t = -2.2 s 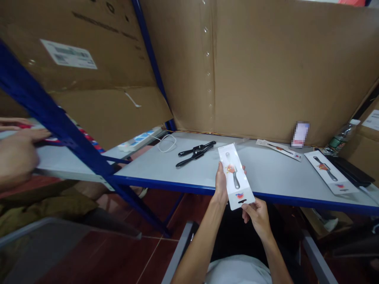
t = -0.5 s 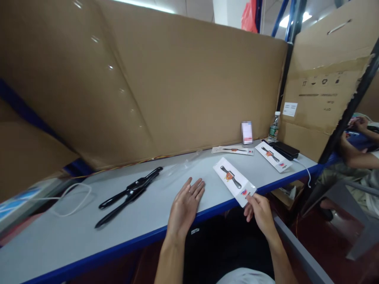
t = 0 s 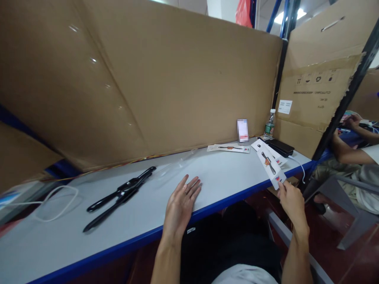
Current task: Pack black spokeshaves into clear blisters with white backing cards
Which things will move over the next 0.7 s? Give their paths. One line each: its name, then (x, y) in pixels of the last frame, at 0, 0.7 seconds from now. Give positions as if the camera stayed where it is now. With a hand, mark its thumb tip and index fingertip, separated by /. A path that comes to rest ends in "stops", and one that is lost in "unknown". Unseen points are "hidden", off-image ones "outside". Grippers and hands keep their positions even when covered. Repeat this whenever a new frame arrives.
blister-packed spokeshave with white card: (268, 163) (260, 153)
right hand: (280, 184)/(277, 191) (273, 165)/(272, 171)

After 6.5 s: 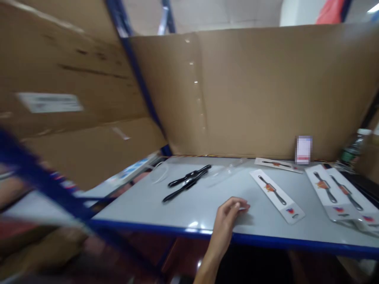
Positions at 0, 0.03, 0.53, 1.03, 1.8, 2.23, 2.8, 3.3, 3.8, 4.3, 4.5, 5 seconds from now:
black spokeshave: (189, 184) (189, 184) (189, 184) (186, 185) (188, 188) (190, 187) (175, 183) (271, 217) (332, 237) (333, 222) (330, 221) (330, 219)
clear plastic blister: (225, 171) (225, 171) (225, 171) (225, 171) (225, 171) (225, 171) (225, 171) (225, 171) (225, 171) (229, 168) (230, 164) (229, 164)
left hand: (242, 200)/(246, 204) (242, 200)/(247, 203) (184, 185)/(184, 181) (176, 192)/(174, 189) (183, 195)/(180, 193) (188, 192)/(182, 193) (183, 191)/(172, 196) (266, 240)/(259, 248) (254, 219)/(255, 215) (220, 168)/(216, 167) (220, 170)/(218, 168) (216, 170)/(219, 165)

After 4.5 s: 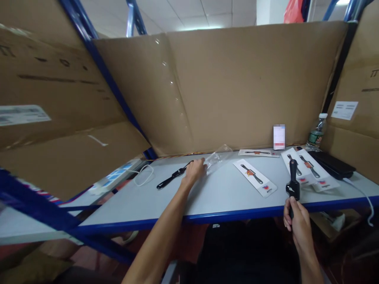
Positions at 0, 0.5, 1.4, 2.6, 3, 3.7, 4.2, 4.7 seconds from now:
black spokeshave: (293, 189) (293, 187) (293, 187) (269, 189) (259, 195) (252, 198) (252, 196) (243, 190)
clear plastic blister: (216, 159) (214, 159) (209, 167) (225, 178) (229, 184) (238, 200) (240, 208) (240, 211)
left hand: (206, 165)/(204, 163) (202, 164)/(205, 160) (204, 165)/(203, 163) (221, 178)/(224, 172) (216, 176)/(224, 172) (233, 186)/(232, 177) (243, 196)/(239, 187) (233, 184)/(239, 182)
right hand: (290, 196)/(285, 207) (290, 194)/(287, 206) (289, 194)/(287, 205) (269, 201)/(270, 214) (257, 208)/(259, 219) (250, 213)/(252, 224) (252, 212)/(249, 213) (249, 212)/(245, 206)

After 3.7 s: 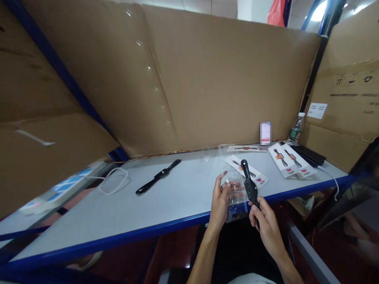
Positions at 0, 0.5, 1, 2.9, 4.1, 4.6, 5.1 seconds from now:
white printed backing card: (246, 171) (246, 171) (246, 171) (260, 193) (242, 214) (236, 215) (234, 221)
black spokeshave: (250, 189) (250, 188) (241, 184) (165, 189) (161, 195) stops
clear plastic blister: (235, 193) (239, 201) (239, 203) (168, 190) (165, 198) stops
left hand: (232, 181)/(228, 172) (242, 188)/(236, 181) (233, 178)/(236, 177) (149, 196)/(170, 176) (145, 203)/(165, 184) stops
right hand: (252, 203)/(253, 213) (252, 202)/(248, 204) (249, 203)/(245, 198) (286, 219)/(283, 198) (266, 227)/(261, 212) (260, 232)/(253, 217) (257, 238)/(249, 219)

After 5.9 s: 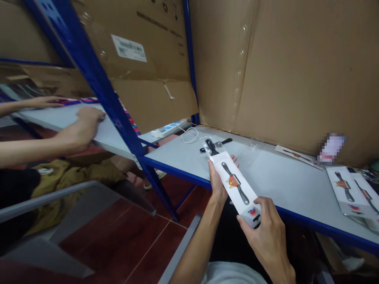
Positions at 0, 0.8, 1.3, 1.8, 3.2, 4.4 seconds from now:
white printed backing card: (236, 187) (231, 180) (230, 166) (226, 169) (335, 188) (332, 186)
clear plastic blister: (220, 163) (230, 176) (229, 166) (229, 168) hidden hidden
left hand: (209, 159)/(228, 153) (219, 157)/(238, 159) (219, 157)/(235, 157) (219, 160)/(235, 160) (245, 167)/(249, 168) (244, 169)/(249, 170)
right hand: (244, 211)/(252, 204) (240, 208)/(245, 194) (235, 189)/(242, 180) (233, 185)/(236, 188) (339, 175)/(340, 173) unknown

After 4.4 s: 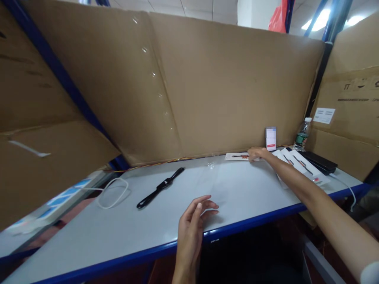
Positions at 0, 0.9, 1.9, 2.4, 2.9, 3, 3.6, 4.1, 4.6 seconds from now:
black spokeshave: (164, 185) (165, 185) (165, 183) (171, 189) (239, 185) (254, 184) (268, 179) (264, 180) (270, 195)
clear plastic blister: (212, 170) (212, 170) (212, 170) (212, 170) (212, 170) (212, 170) (206, 169) (207, 173) (247, 241)
left hand: (203, 201)/(211, 197) (166, 182)/(162, 177) (167, 187)/(159, 194) (170, 191)/(169, 199) (242, 200)/(241, 207) (255, 205)/(257, 204) (208, 169)/(202, 172) (207, 168)/(208, 172) (236, 207)/(228, 212)

